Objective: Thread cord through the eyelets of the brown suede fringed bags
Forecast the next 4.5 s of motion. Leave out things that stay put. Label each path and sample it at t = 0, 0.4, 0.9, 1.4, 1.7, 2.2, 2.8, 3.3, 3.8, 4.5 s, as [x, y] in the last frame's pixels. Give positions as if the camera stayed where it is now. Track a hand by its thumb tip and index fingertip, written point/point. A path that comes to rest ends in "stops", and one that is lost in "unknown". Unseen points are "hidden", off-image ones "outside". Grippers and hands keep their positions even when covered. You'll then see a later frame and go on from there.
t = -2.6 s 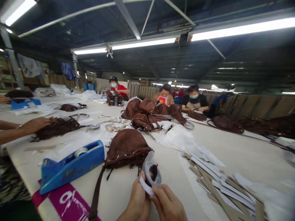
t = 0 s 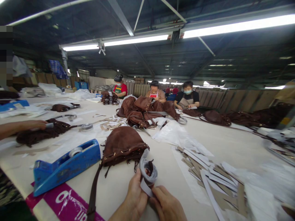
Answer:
coiled strap in white wrapping: [148, 169] [147, 169] [149, 170] [143, 165] [143, 165] [144, 165] [142, 165] [141, 166] [145, 168] [145, 170]
white cardboard strip: [147, 188] [153, 188] [150, 194] [157, 177] [153, 175] [151, 177] [147, 177] [146, 180] hidden hidden
left hand: [141, 168]/[146, 169] [140, 168]/[145, 171] [142, 168]/[148, 171] [141, 163]/[144, 167] [140, 162]/[143, 169] [140, 165]/[142, 164] [137, 167]/[138, 163] [136, 163]/[140, 166] [140, 170]/[142, 166] [143, 175]/[144, 177]
right hand: [154, 195]/[150, 195] [162, 195]/[163, 200] [150, 204]/[150, 198] [161, 182]/[162, 192] [160, 177]/[157, 182] [155, 180]/[156, 187] [150, 182]/[150, 177] [154, 183]/[152, 188] [144, 179]/[141, 189] [138, 179]/[137, 186]

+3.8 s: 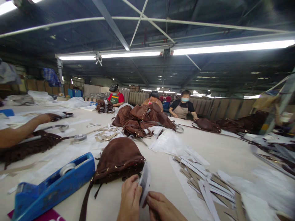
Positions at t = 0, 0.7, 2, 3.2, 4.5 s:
coiled strap in white wrapping: [144, 183] [145, 186] [146, 186] [144, 184] [140, 187]
left hand: [139, 186]/[141, 181] [143, 192]/[144, 194] [144, 192]/[144, 190] [141, 194]/[143, 194] [141, 188]/[143, 192]
right hand: [144, 197]/[141, 210] [138, 198]/[137, 205] [152, 185]/[145, 185] [145, 190]/[147, 189] [147, 203]/[137, 202]

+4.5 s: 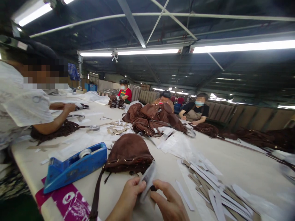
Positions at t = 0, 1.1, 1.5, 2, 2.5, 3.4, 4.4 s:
coiled strap in white wrapping: [147, 181] [143, 181] stops
left hand: [149, 182]/[151, 186] [143, 190]/[146, 189] [144, 194]/[148, 192] [140, 195]/[142, 193] [141, 195]/[144, 192] [140, 193]/[144, 193] [140, 196]/[145, 194]
right hand: [153, 197]/[145, 194] [147, 187]/[148, 190] [148, 192]/[145, 186] [147, 185]/[144, 190] [147, 188]/[144, 192] [149, 194]/[148, 202] [147, 191]/[146, 194]

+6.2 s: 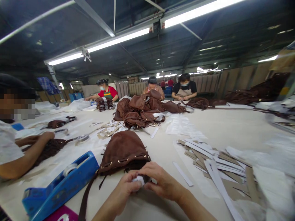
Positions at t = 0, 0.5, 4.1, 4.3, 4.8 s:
coiled strap in white wrapping: [142, 180] [144, 178] [153, 178] stops
white cardboard strip: [140, 180] [141, 180] [151, 186] [153, 184] [153, 184]
left hand: [143, 185]/[146, 176] [142, 183]/[146, 178] [154, 187]/[155, 189] stops
right hand: [145, 186]/[136, 173] [143, 186]/[140, 181] outside [159, 198]/[160, 210] [155, 188]/[159, 204]

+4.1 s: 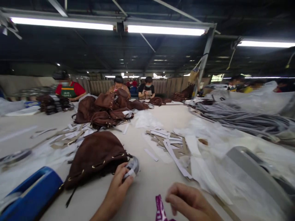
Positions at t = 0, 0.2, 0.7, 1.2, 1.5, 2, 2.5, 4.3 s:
brown suede fringed bag: [97, 157] [97, 157] [97, 157] [97, 157] [97, 157] [97, 157] [97, 157] [102, 154]
left hand: [133, 174]/[134, 176] [134, 175]/[135, 176] [133, 174]/[135, 175] [134, 173]/[136, 176] [133, 172]/[137, 171] [133, 172]/[137, 171] [134, 176]/[134, 176] [93, 168]/[97, 164]
right hand: [159, 191]/[161, 202] [139, 179]/[141, 189] [135, 174]/[139, 186] [135, 175]/[139, 187] [138, 181]/[138, 177] [137, 177]/[140, 175] [136, 177]/[139, 186] [142, 169]/[132, 170]

